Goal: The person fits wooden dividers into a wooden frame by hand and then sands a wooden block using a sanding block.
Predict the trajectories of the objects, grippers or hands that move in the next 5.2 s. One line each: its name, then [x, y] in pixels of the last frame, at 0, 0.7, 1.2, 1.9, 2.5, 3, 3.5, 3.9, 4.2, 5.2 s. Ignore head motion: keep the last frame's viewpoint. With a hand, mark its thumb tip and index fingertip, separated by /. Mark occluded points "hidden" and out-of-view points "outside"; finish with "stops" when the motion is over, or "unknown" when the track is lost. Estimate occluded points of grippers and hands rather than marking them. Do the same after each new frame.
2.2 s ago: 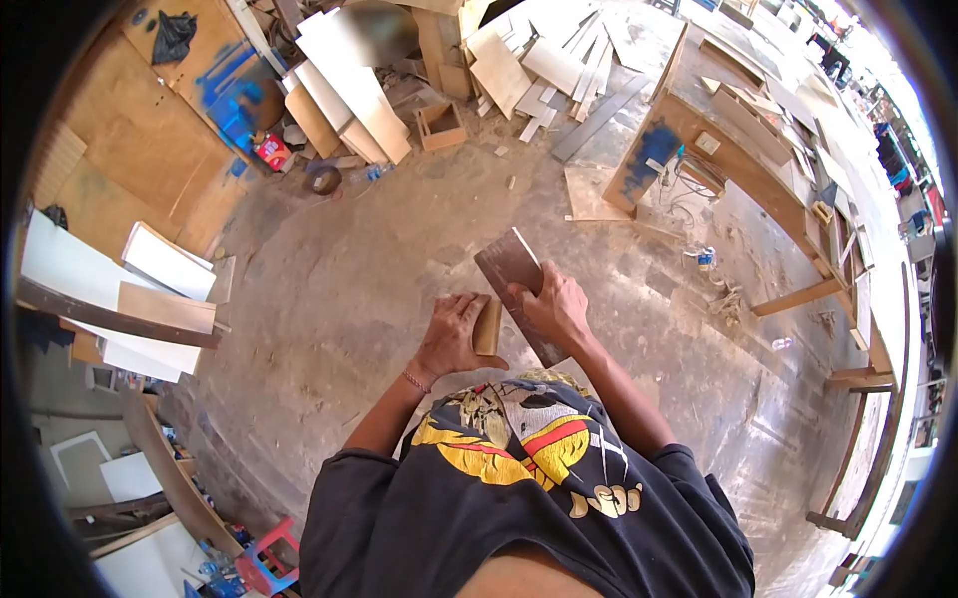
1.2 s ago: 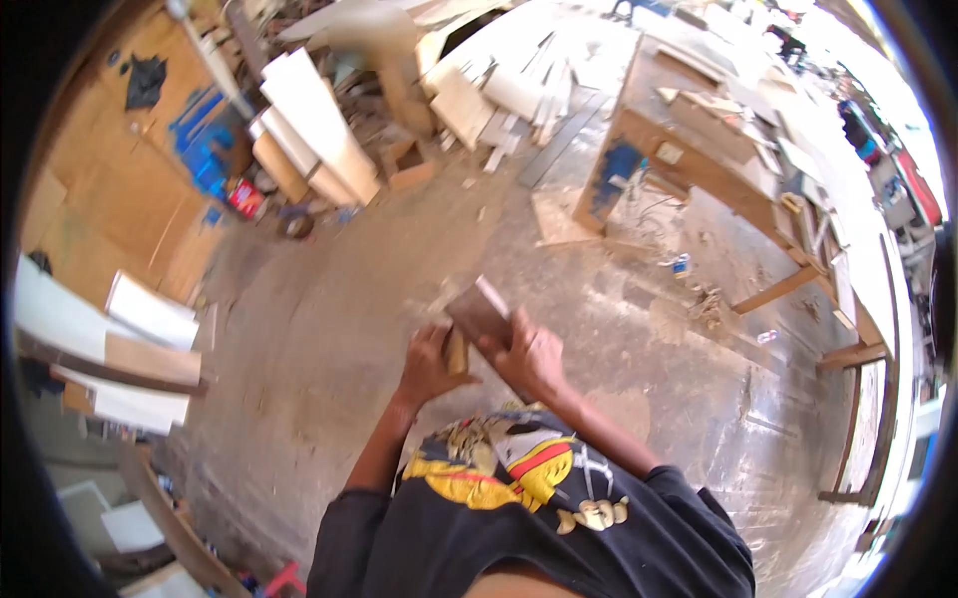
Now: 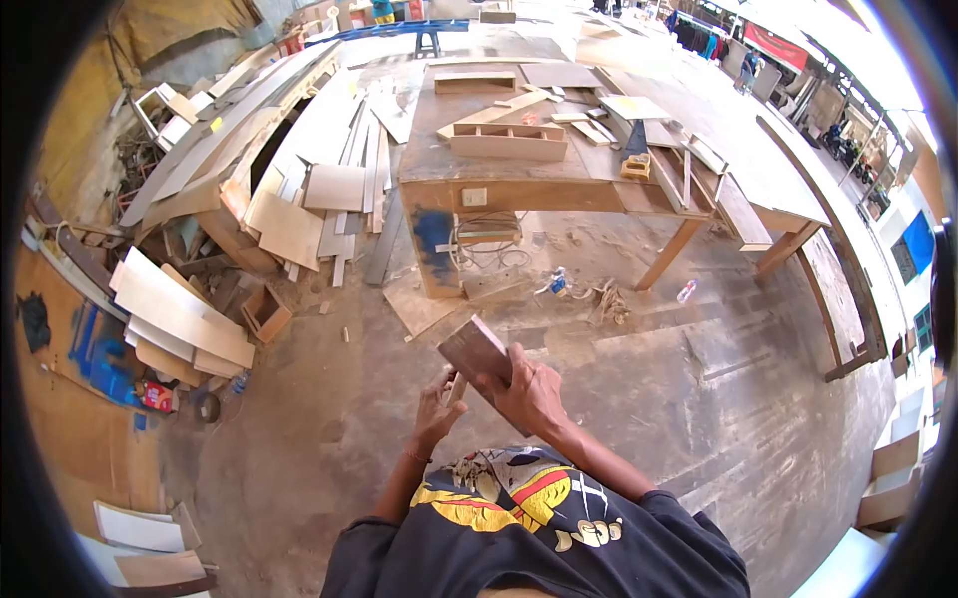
dark brown sanding block: [488, 371] [526, 281] [496, 179] [446, 145] [471, 125] [476, 129] [472, 118] [460, 108] [463, 113] [472, 126]
small light wooden block: [454, 389] [495, 295] [473, 200] [435, 163] [469, 154] [471, 166] [472, 141] [469, 134] [467, 142] [467, 128]
left hand: [469, 406]/[464, 366] [520, 303]/[501, 277] [491, 216]/[476, 191] [456, 159]/[435, 159] [489, 146]/[461, 154] [489, 159]/[462, 162] [492, 135]/[461, 141] [464, 129]/[455, 137] [462, 136]/[453, 146] [476, 120]/[451, 135]
right hand: [483, 375]/[508, 360] [523, 290]/[546, 281] [493, 185]/[510, 178] [449, 148]/[459, 139] [475, 128]/[479, 120] [482, 132]/[483, 125] [475, 121]/[478, 112] [463, 112]/[468, 104] [464, 117]/[471, 110] [468, 119]/[468, 122]

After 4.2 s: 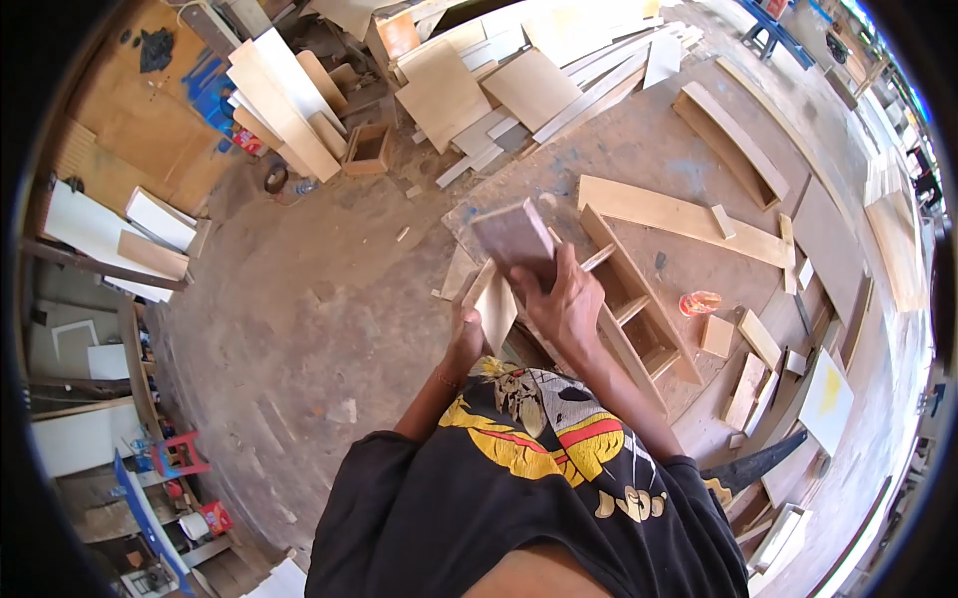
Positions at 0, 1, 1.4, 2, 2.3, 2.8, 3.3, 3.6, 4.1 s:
dark brown sanding block: [525, 262] [542, 282] [533, 289] [534, 285] [526, 276] [514, 275] [517, 282] [504, 290] [506, 288]
small light wooden block: [493, 305] [491, 300] [476, 308] [472, 297] [483, 305] [491, 317] [497, 326] [489, 332] [491, 331]
left hand: [459, 314]/[497, 271] [484, 328]/[490, 265] [413, 295]/[484, 270] [475, 332]/[481, 271] [513, 351]/[482, 274] [516, 349]/[484, 285] [521, 363]/[495, 298] [509, 359]/[485, 306] [515, 360]/[490, 304]
right hand: [514, 272]/[553, 266] [541, 267]/[561, 256] [530, 274]/[547, 265] [532, 277]/[554, 260] [516, 275]/[548, 256] [501, 290]/[538, 275] [506, 284]/[542, 266] [494, 302]/[527, 280] [496, 298]/[532, 281]

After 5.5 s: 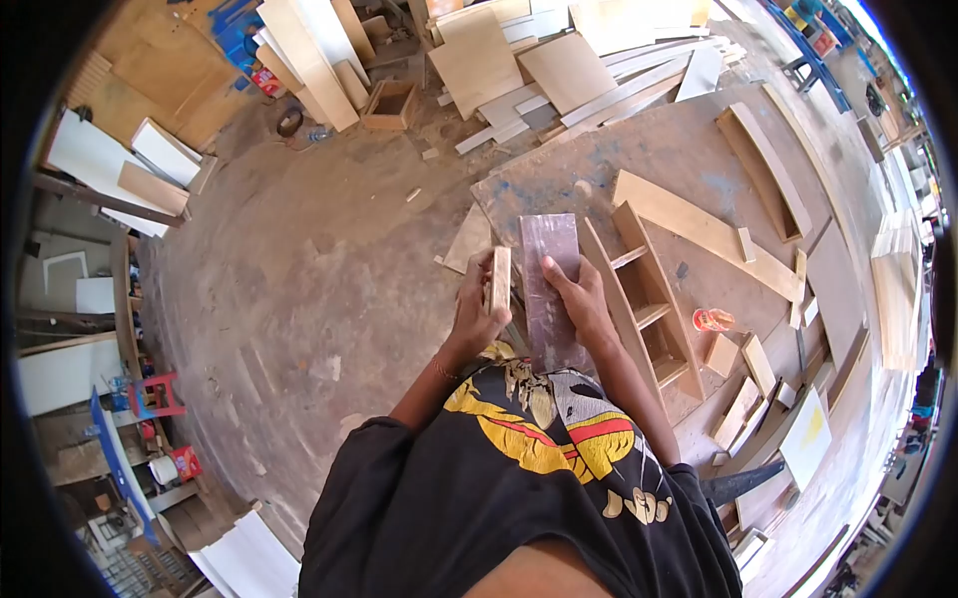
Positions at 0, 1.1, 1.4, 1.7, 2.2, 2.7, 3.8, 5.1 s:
dark brown sanding block: [552, 289] [569, 272] [568, 280] [566, 280] [565, 283] [575, 305] [565, 285] [555, 232]
small light wooden block: [498, 281] [519, 262] [527, 256] [533, 257] [533, 264] [529, 255] [528, 271] [517, 236]
left hand: [517, 315]/[499, 250] [520, 272]/[506, 257] [524, 261]/[518, 255] [522, 251]/[521, 247] [528, 261]/[528, 253] [529, 250]/[519, 245] [530, 267]/[525, 256] [530, 253]/[515, 204]
right hand: [545, 259]/[550, 265] [566, 259]/[595, 247] [562, 267]/[590, 257] [561, 258]/[596, 221] [561, 265]/[591, 218] [567, 304]/[588, 254] [564, 272]/[587, 225] [550, 219]/[570, 184]

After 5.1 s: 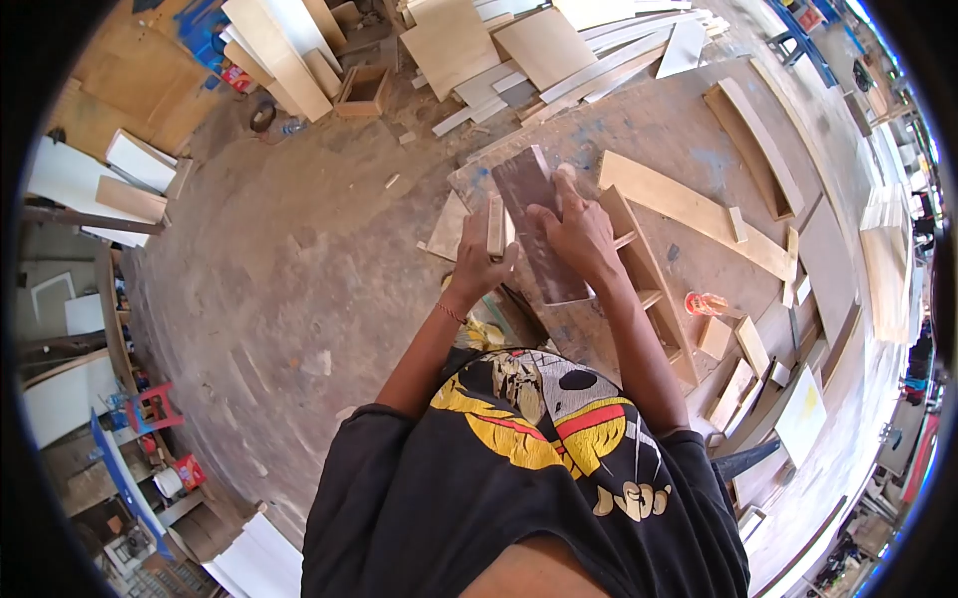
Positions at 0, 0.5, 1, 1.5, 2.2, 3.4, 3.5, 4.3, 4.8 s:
dark brown sanding block: [539, 224] [521, 241] [497, 250] [504, 258] [454, 295] [456, 352] [458, 347] [511, 278] [507, 285]
small light wooden block: [498, 229] [498, 231] [490, 292] [496, 306] [454, 343] [438, 377] [439, 372] [499, 325] [508, 341]
left hand: [513, 245]/[494, 196] [519, 257]/[491, 201] [515, 331]/[488, 251] [523, 331]/[501, 268] [463, 348]/[444, 311] [464, 370]/[438, 337] [452, 353]/[439, 334] [520, 347]/[496, 290] [505, 391]/[513, 310]
right hand: [533, 211]/[553, 172] [538, 208]/[506, 197] [492, 256]/[488, 220] [493, 272]/[487, 235] [440, 305]/[430, 271] [443, 365]/[423, 337] [448, 362]/[425, 332] [508, 283]/[504, 245] [507, 285]/[494, 260]

